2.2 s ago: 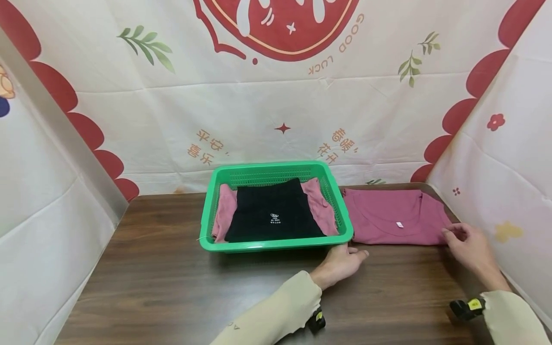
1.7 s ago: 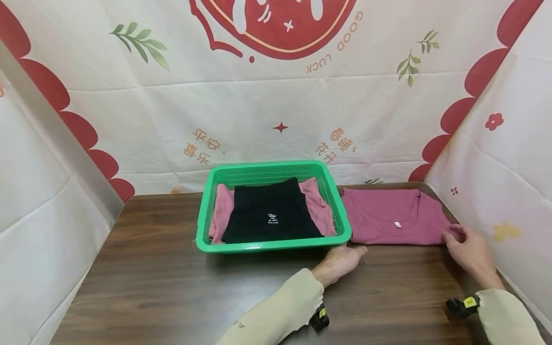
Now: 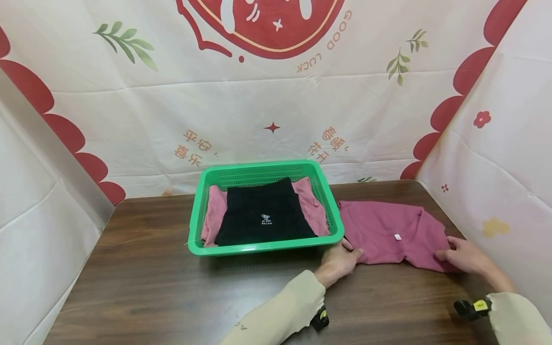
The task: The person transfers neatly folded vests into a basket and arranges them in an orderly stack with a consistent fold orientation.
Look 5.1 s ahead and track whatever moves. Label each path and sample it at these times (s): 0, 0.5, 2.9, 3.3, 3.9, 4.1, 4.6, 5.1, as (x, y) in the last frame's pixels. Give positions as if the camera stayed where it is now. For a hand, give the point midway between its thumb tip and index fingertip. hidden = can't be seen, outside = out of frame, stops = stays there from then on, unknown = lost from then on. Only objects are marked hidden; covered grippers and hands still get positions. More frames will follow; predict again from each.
folded mauve vest: (393, 234) (393, 241) (392, 253) (392, 253) (398, 255) (399, 255) (397, 252) (389, 245)
left hand: (366, 252) (363, 256) (355, 248) (363, 247) (381, 253) (383, 252) (382, 249) (372, 241)
right hand: (447, 247) (445, 250) (436, 247) unknown

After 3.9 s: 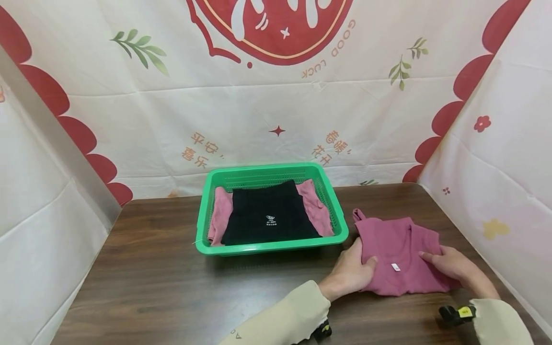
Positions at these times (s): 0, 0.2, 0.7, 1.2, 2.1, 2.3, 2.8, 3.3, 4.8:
folded mauve vest: (400, 256) (401, 255) (400, 253) (391, 245) (367, 230) (360, 228) (348, 224) (337, 220) (304, 214)
left hand: (384, 253) (386, 251) (385, 249) (376, 241) (346, 227) (337, 226) (322, 220) (305, 217) (270, 210)
right hand: (434, 250) (435, 250) (433, 249) (427, 241) (408, 226) (403, 222) (394, 217) (384, 212) (354, 202)

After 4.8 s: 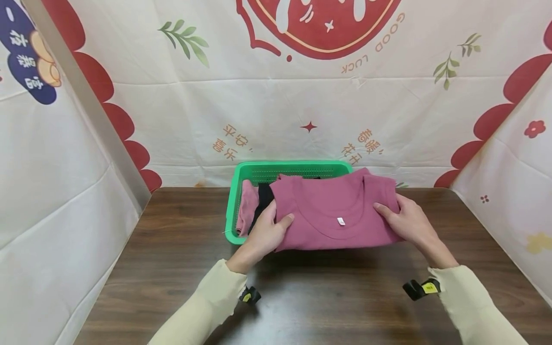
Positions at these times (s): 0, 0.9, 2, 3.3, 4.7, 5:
folded mauve vest: (335, 213) (316, 206) (302, 200) stops
left hand: (302, 207) (283, 201) (267, 189) (271, 196) stops
right hand: (388, 204) (369, 197) (351, 193) (347, 199) stops

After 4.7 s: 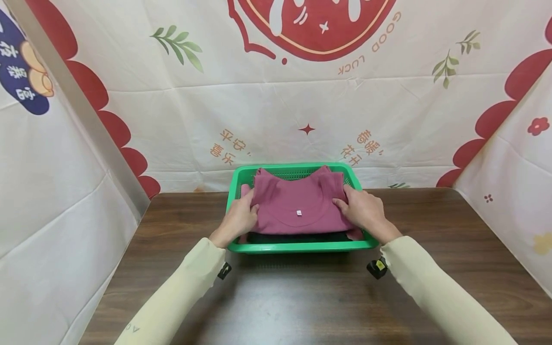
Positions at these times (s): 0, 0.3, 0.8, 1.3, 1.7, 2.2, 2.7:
left hand: (268, 197) (269, 198) (266, 204) (261, 197) (263, 201) (269, 225) (265, 230)

